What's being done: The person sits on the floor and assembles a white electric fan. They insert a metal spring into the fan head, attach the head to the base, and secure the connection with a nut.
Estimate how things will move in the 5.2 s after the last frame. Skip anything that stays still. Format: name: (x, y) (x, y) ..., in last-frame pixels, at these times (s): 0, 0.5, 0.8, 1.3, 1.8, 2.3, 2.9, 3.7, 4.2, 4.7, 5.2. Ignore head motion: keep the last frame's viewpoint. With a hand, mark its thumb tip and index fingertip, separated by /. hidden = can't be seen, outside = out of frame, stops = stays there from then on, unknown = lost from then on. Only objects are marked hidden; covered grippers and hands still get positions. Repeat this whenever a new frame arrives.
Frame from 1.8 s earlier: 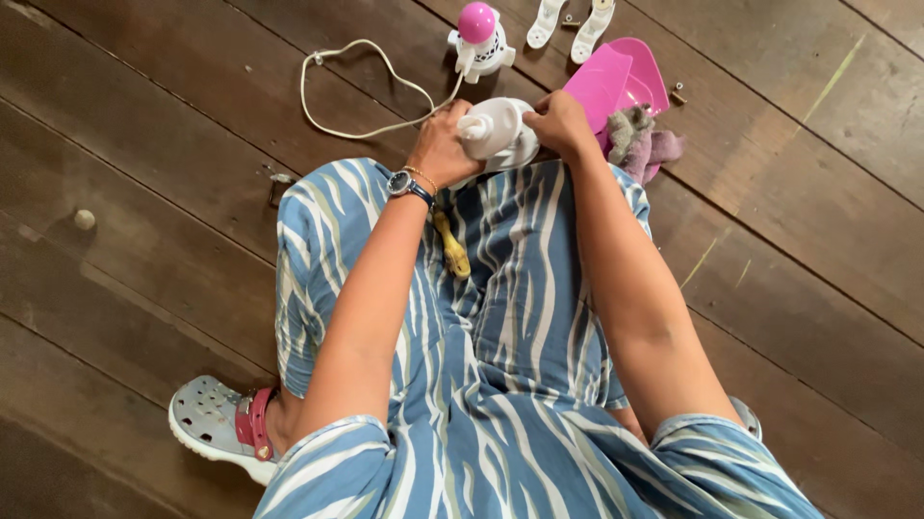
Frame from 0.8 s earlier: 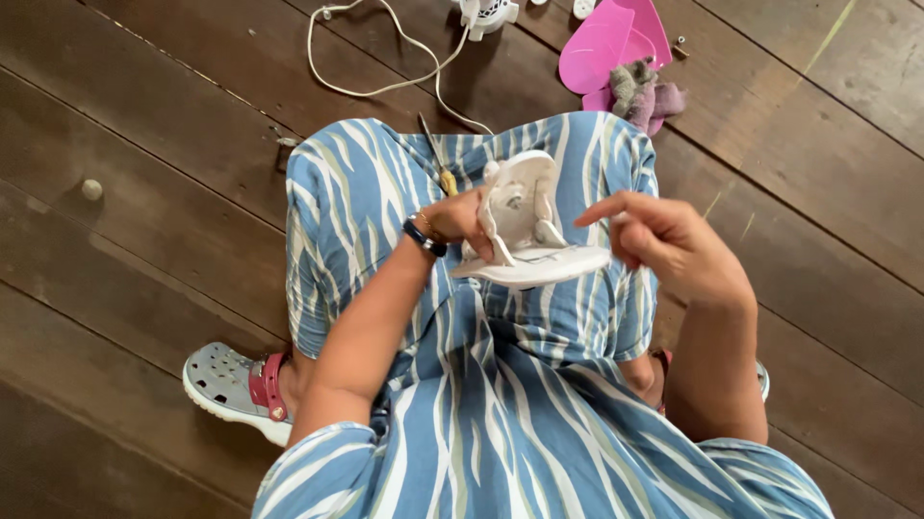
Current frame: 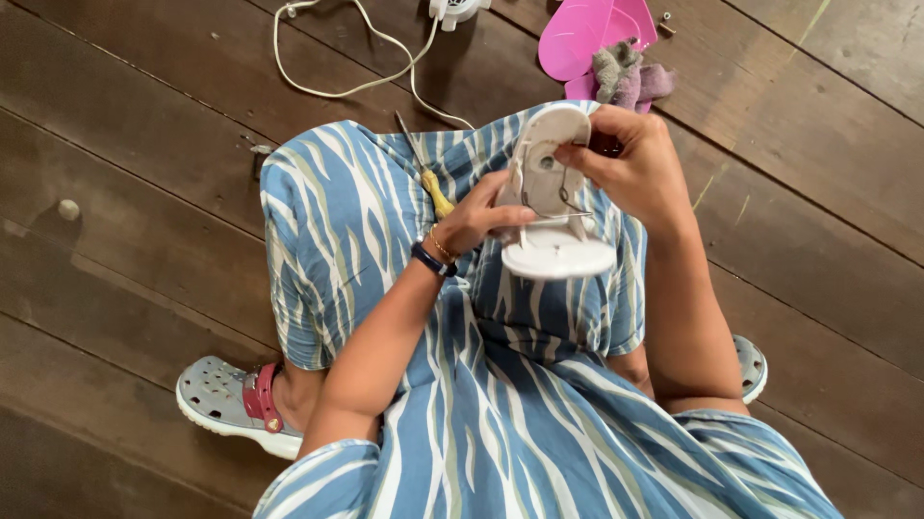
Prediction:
white fan head (clamp piece with post): (550, 161) (538, 165) (535, 165) (505, 174) (416, 147) (387, 134) (427, 111) (451, 122) (455, 117) (446, 114) (439, 115)
white oval fan base plate: (557, 254) (473, 289) (473, 289) (473, 289) (473, 289) (466, 284) (532, 194) (520, 139) (535, 140) (538, 138) (524, 135)
metal wire spring: (560, 206) (546, 211) (557, 196) (521, 199) (437, 168) (406, 146) (448, 124) (467, 131) (476, 131) (465, 128) (462, 127)
left hand: (529, 215)/(544, 189) (518, 185)/(534, 189) (528, 195)/(540, 172) (517, 211)/(486, 138) (438, 184)/(395, 116) (406, 168)/(366, 104) (442, 145)/(416, 88) (481, 162)/(429, 103) (477, 171)/(437, 107) (467, 167)/(439, 99) (450, 153)/(432, 96)
right hand: (558, 151)/(565, 145) (545, 157)/(564, 113) (544, 148)/(563, 111) (510, 154)/(519, 124) (497, 264)/(475, 241) (490, 299)/(467, 307) (543, 151)/(521, 138) (524, 109)/(526, 93) (536, 92)/(543, 96) (530, 96)/(541, 94) (513, 94)/(524, 95)

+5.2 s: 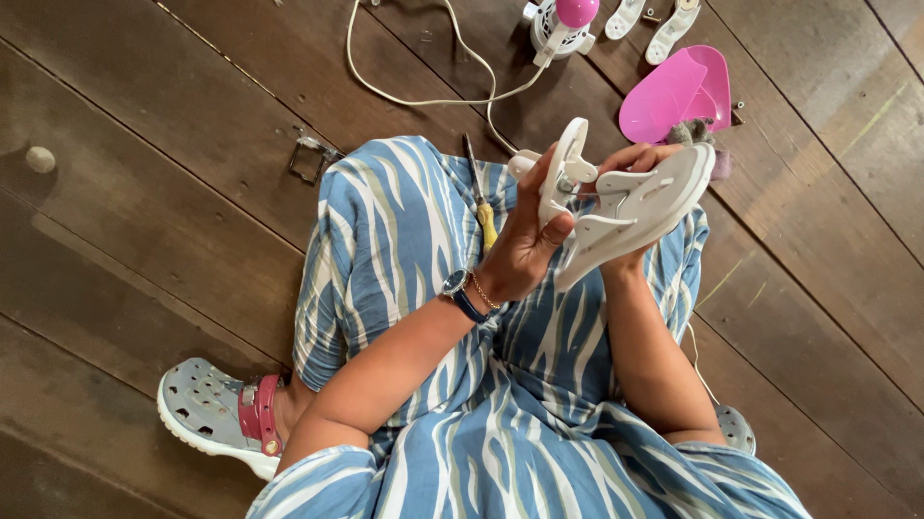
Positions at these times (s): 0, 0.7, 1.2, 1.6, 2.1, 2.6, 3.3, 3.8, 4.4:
white fan head (clamp piece with post): (562, 173) (565, 168) (553, 168) (550, 177) (583, 187) (571, 142) (593, 97) stops
white oval fan base plate: (640, 215) (637, 205) (622, 190) (612, 186) (662, 217) (631, 163) (607, 120) (599, 115) (590, 116)
metal wire spring: (586, 195) hidden hidden hidden hidden (613, 155) hidden hidden hidden
left hand: (569, 222)/(553, 146) (573, 211)/(558, 145) (551, 193)/(544, 143) (537, 184)/(549, 155) (608, 253)/(581, 154) (567, 211)/(579, 121) (562, 146)/(620, 99) (558, 128)/(617, 103) (566, 144)/(600, 55)
right hand: (640, 169)/(639, 167) (642, 151)/(634, 151) (678, 152)/(637, 146) (670, 151)/(618, 157) (660, 172)/(657, 177) (667, 136)/(629, 103) (609, 100)/(612, 71) (603, 94)/(626, 71) (595, 98)/(618, 72)

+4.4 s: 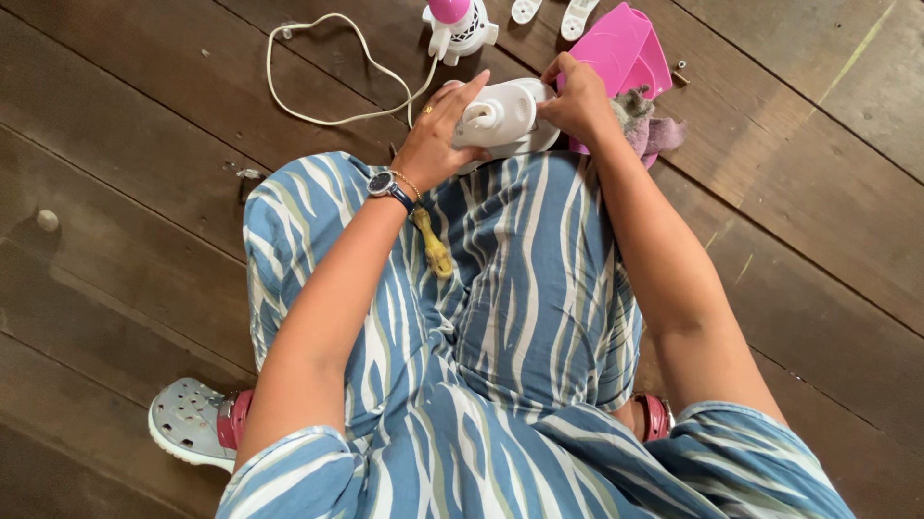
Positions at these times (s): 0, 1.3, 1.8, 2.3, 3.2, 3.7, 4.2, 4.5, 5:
white fan head (clamp piece with post): (492, 115) (492, 119) (495, 115) (497, 110) (504, 118) (508, 118) (507, 112) (498, 111) (494, 92)
white oval fan base plate: (531, 127) (531, 133) (529, 131) (527, 130) (513, 144) (524, 143) (520, 139) (514, 137) (516, 113)
small metal bolt: (556, 9) (556, 9) (556, 9) (556, 9) (556, 9) (556, 9) (556, 9) (556, 9) outside
left hand: (489, 162)/(485, 75) (485, 156)/(489, 95) (486, 147)/(492, 93) (487, 152)/(493, 86) (462, 135)/(496, 88) (480, 148)/(487, 101) (480, 152)/(493, 90) (475, 148)/(484, 75) (475, 135)/(468, 65)
right hand: (533, 108)/(551, 78) (530, 114)/(531, 89) (529, 107)/(535, 90) (514, 98)/(541, 87) (521, 104)/(540, 102) (516, 109)/(539, 92) (515, 106)/(544, 76) (506, 103)/(533, 72) (536, 12)/(542, 11)

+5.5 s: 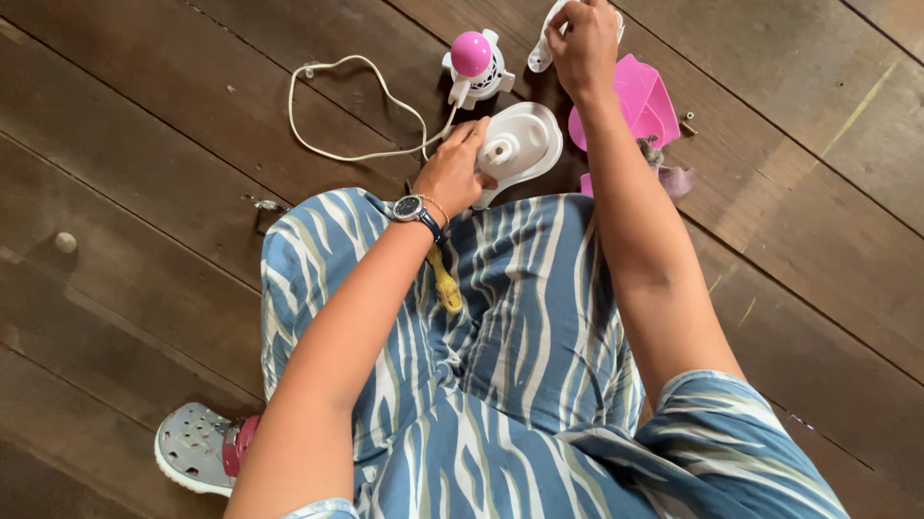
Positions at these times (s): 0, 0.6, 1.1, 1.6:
small metal bolt: (564, 32) (577, 143) (512, 185) (514, 186)
left hand: (492, 183)/(487, 117) (494, 181)/(491, 121) (497, 186)/(494, 129) (495, 192)/(493, 136)
right hand: (549, 27)/(558, 25) (585, 139)/(588, 130) (509, 179)/(514, 171) (511, 180)/(514, 175)

